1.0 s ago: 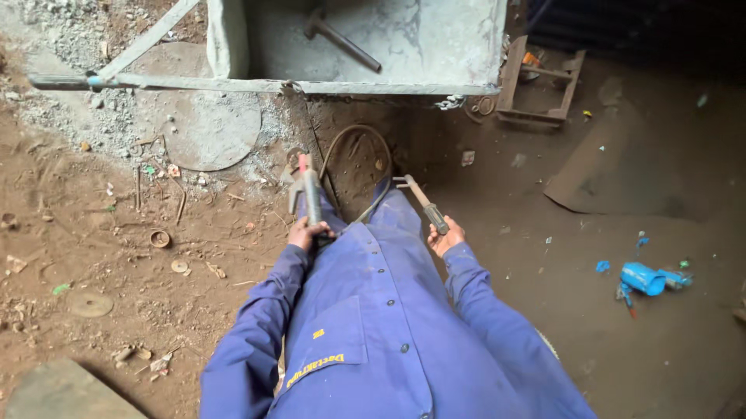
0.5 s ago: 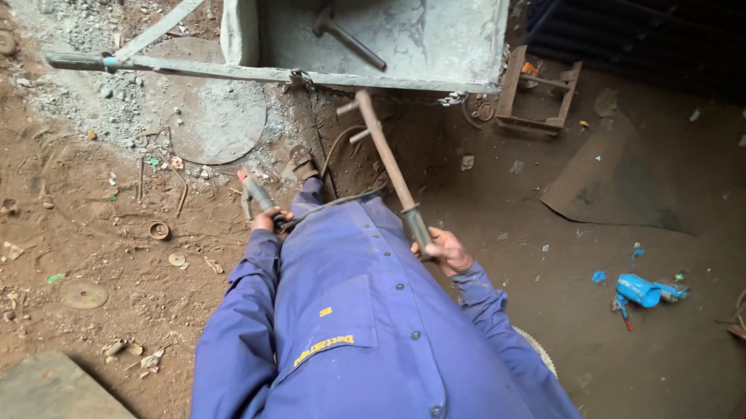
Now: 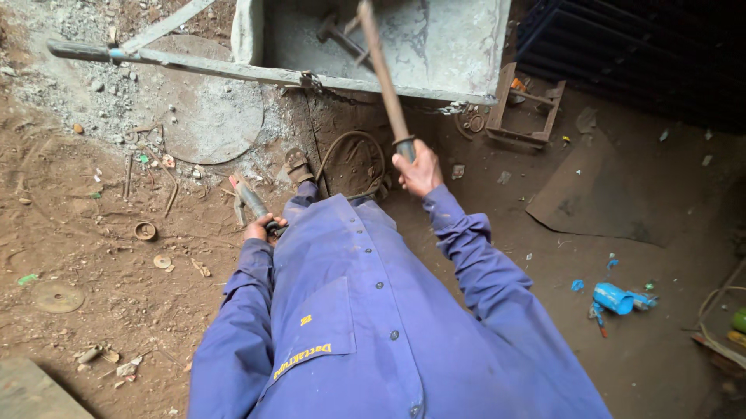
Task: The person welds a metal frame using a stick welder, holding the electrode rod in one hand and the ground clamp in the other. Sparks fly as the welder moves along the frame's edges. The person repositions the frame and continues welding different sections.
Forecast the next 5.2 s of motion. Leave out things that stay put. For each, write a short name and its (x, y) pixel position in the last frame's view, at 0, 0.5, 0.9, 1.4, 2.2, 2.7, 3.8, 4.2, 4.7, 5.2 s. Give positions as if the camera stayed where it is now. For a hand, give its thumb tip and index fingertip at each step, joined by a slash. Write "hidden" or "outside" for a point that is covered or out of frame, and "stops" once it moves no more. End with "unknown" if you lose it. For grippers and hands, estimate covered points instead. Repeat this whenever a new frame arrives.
welding electrode holder with red jaws: (251, 203) (250, 196) (255, 168) (266, 153) (438, 170) (453, 221) (401, 214) (461, 244) (430, 219) (395, 190)
metal bar tool with two prongs: (386, 87) (386, 142) (418, 206) (438, 228) (471, 179) stops
left hand: (270, 205)/(276, 210) (268, 196)/(276, 202) (279, 180)/(284, 188) (292, 186)/(294, 189) (445, 241)/(439, 208) (371, 121)/(366, 108) (342, 60)/(342, 49) (385, 52)/(386, 43) (401, 81)/(400, 67) (178, 19)/(160, 11)
right hand: (395, 157)/(401, 150) (386, 183)/(389, 184) (412, 217)/(412, 219) (445, 231)/(441, 233) (446, 209)/(433, 201) (447, 235)/(449, 235) (399, 211)/(401, 214) (452, 240)/(456, 241) (416, 120)/(419, 117) (279, 151)/(280, 152)

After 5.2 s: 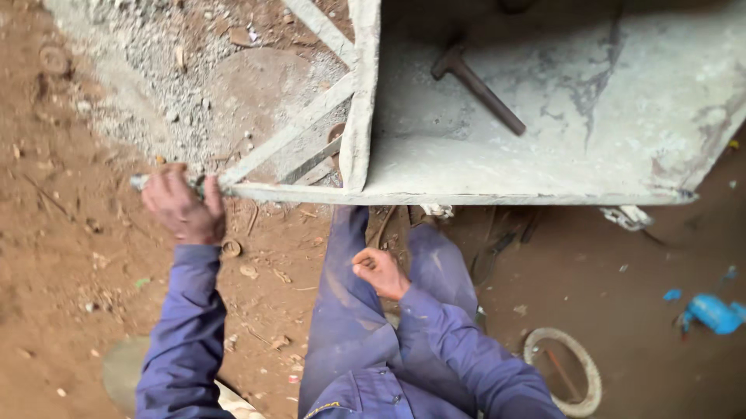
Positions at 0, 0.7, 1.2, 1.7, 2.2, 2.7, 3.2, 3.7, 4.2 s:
grey metal wheelbarrow: (501, 105) (501, 105) (501, 105) (403, 170) (430, 151) (463, 184) (414, 168) (414, 160) (414, 63)
left hand: (213, 176)/(189, 168) (201, 196)/(171, 170) (141, 127)/(93, 76) outside (122, 133)/(91, 109) (205, 219)/(188, 203) (167, 182)/(146, 157) (192, 171)/(175, 133) (356, 228)/(361, 210)
right hand: (357, 268)/(357, 262) (351, 269)/(346, 266) (219, 272)/(218, 253) (136, 238)/(138, 232) (278, 313)/(279, 309) (345, 375)/(344, 377) (261, 337)/(275, 334) (190, 211)/(216, 188) (335, 263)/(342, 261)

